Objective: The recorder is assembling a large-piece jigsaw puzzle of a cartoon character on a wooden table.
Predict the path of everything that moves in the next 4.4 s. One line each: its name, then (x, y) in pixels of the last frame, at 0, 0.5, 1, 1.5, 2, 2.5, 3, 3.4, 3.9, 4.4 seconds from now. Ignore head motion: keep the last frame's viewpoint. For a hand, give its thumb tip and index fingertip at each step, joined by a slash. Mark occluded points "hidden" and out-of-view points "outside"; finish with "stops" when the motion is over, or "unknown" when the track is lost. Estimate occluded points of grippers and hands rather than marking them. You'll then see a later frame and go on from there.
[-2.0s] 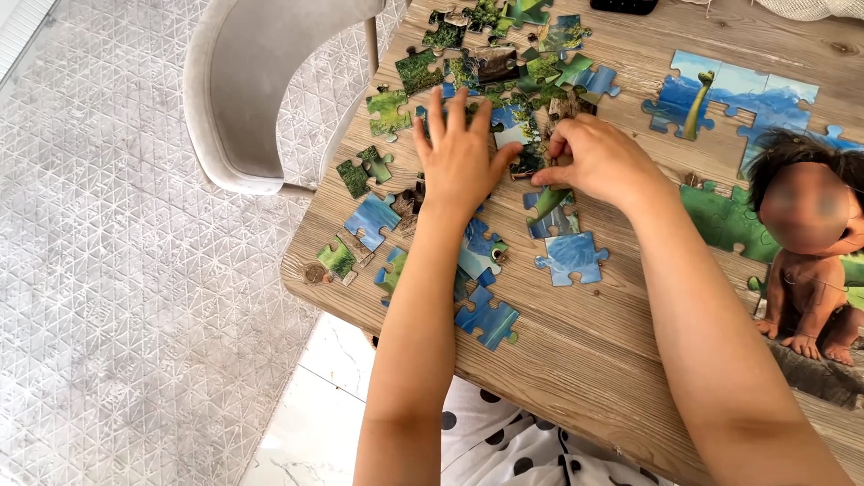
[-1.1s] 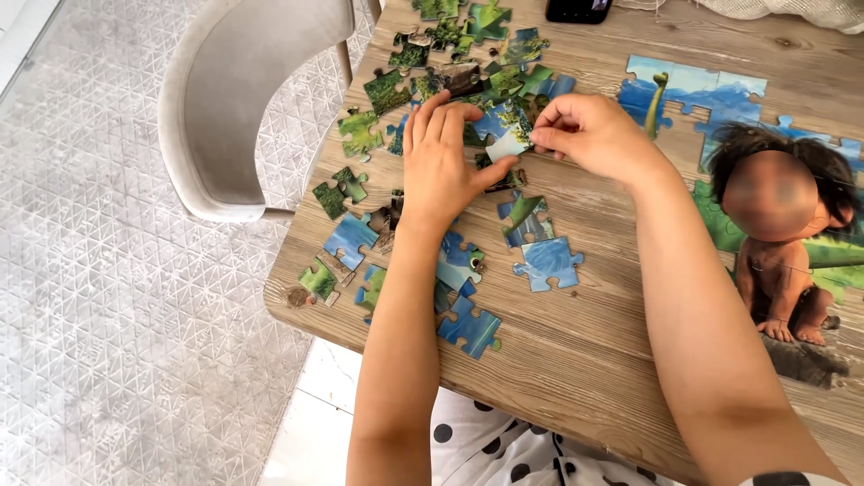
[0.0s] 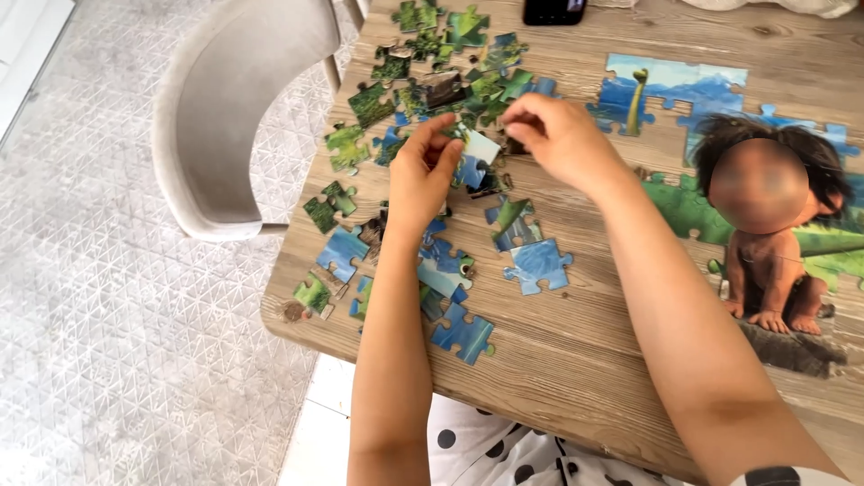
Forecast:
pale sky puzzle piece with leaves: (473, 154) (437, 153) (433, 159) (433, 166) stops
dark brown puzzle piece: (514, 139) (509, 137) (476, 170) stops
blue and green puzzle piece: (529, 86) (529, 86) (529, 86) (525, 86) (579, 82) (678, 171) (624, 144) stops
left hand: (457, 145)/(451, 117) (416, 152)/(412, 117) (412, 163)/(411, 127) (412, 156)/(412, 126) (419, 156)/(424, 129) (556, 165)/(560, 144) (611, 152)/(602, 129) (613, 153)/(605, 127) (617, 158)/(608, 131) (616, 160)/(610, 136)
right hand: (504, 133)/(504, 128) (532, 154)/(520, 132) (507, 176)/(484, 155) (528, 113)/(543, 74) (605, 90)/(605, 83) (695, 132)/(681, 121) (727, 99)/(722, 85) (699, 134)/(701, 117) (689, 138)/(690, 119) (685, 142)/(685, 123)

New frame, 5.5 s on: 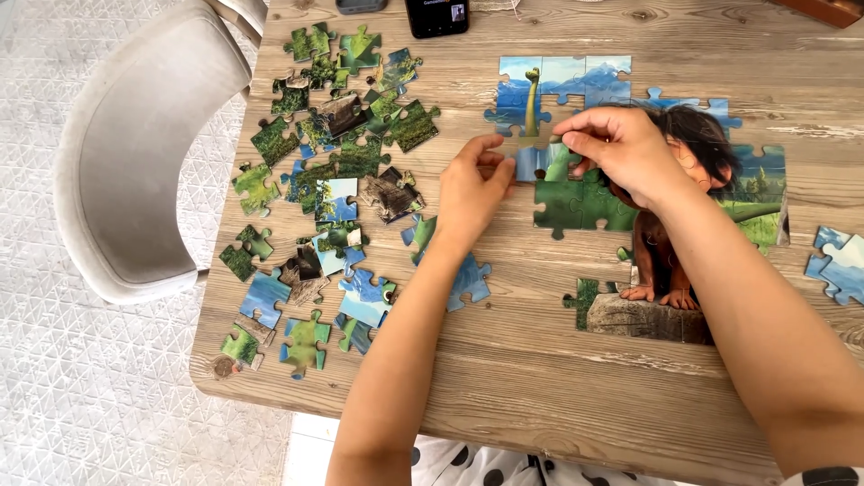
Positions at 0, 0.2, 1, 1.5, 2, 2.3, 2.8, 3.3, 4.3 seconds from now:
blue and green puzzle piece: (543, 163) (539, 164) (528, 160) (560, 155) (566, 160) (562, 162) (560, 161) (564, 161) (503, 178)
left hand: (511, 162)/(501, 138) (507, 163)/(506, 144) (497, 157)/(499, 143) (528, 172)/(533, 143) (553, 198)/(546, 157) (545, 184)/(540, 156) (543, 182)/(541, 159) (532, 166)/(536, 146) (469, 176)/(476, 158)
right hand: (564, 140)/(553, 131) (563, 138)/(556, 128) (559, 161)/(553, 144) (592, 148)/(594, 138) (593, 157)/(598, 143) (594, 156)/(598, 144) (591, 165)/(596, 147) (583, 165)/(593, 143) (578, 171)/(585, 151)

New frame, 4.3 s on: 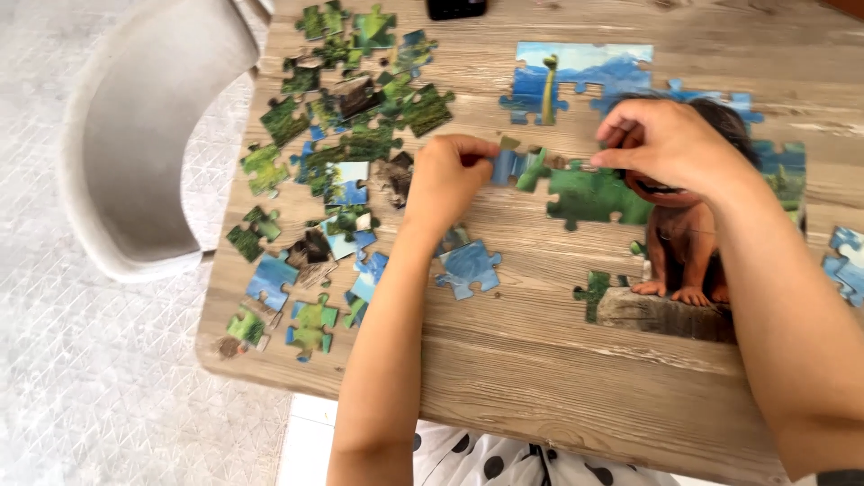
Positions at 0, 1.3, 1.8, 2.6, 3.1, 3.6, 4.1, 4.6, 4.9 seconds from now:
blue and green puzzle piece: (518, 167) (537, 146) (529, 144) (528, 144) (533, 146) (528, 138) stops
deep blue puzzle piece: hidden hidden hidden hidden hidden hidden hidden (329, 358) (379, 359)
left hand: (484, 164)/(492, 147) (520, 150)/(521, 135) (517, 149)/(517, 136) (518, 152)/(516, 143) (528, 159)/(527, 123) (529, 129)/(478, 62) (124, 163)/(133, 148) outside (273, 318)/(244, 301)
right hand: (595, 163)/(602, 143) (567, 152)/(579, 147) (576, 136)/(590, 133) (572, 143)/(585, 137) (575, 139)/(585, 130) (594, 126)/(602, 110) (463, 219)/(465, 200) (347, 410)/(309, 369) (387, 422)/(362, 364)

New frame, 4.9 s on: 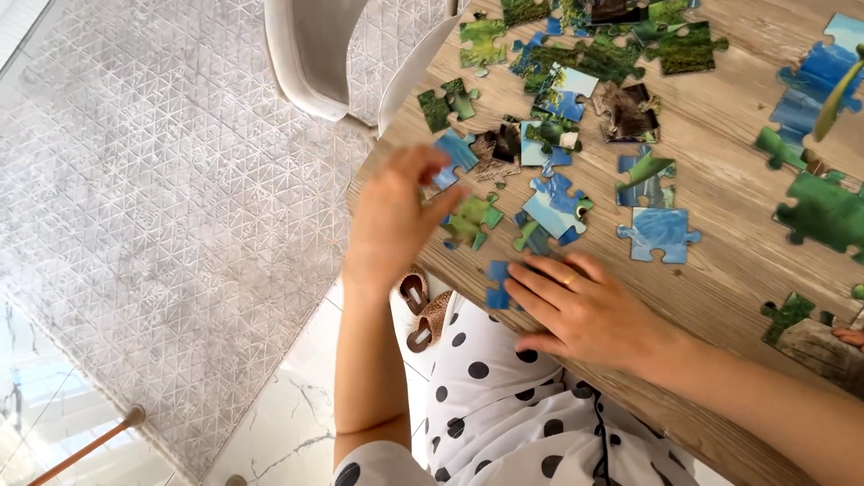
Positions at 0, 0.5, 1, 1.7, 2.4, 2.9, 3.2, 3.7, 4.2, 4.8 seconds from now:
deep blue puzzle piece: (505, 285) (531, 320) (564, 202) (575, 166) (575, 166) (575, 166) (575, 166) (575, 166) (575, 166) hidden
green dinosaur body puzzle piece: (471, 219) (479, 211) (509, 225) (855, 168) (847, 172) (847, 174) (850, 172) (838, 156) (853, 173) (853, 173)
left hand: (465, 193)/(444, 163) (487, 250)/(466, 210) (499, 233)/(496, 196) (778, 169)/(818, 141) (796, 187)/(826, 149) (794, 192)/(821, 152) (793, 189)/(821, 151) (774, 196)/(814, 148) (851, 142)/outside (641, 139)/(662, 81)
right hand: (517, 346)/(515, 281) (539, 356)/(532, 307) (565, 235)/(587, 166) outside outside outside outside/(863, 199) (769, 208)/(835, 144) outside (650, 190)/(722, 132)

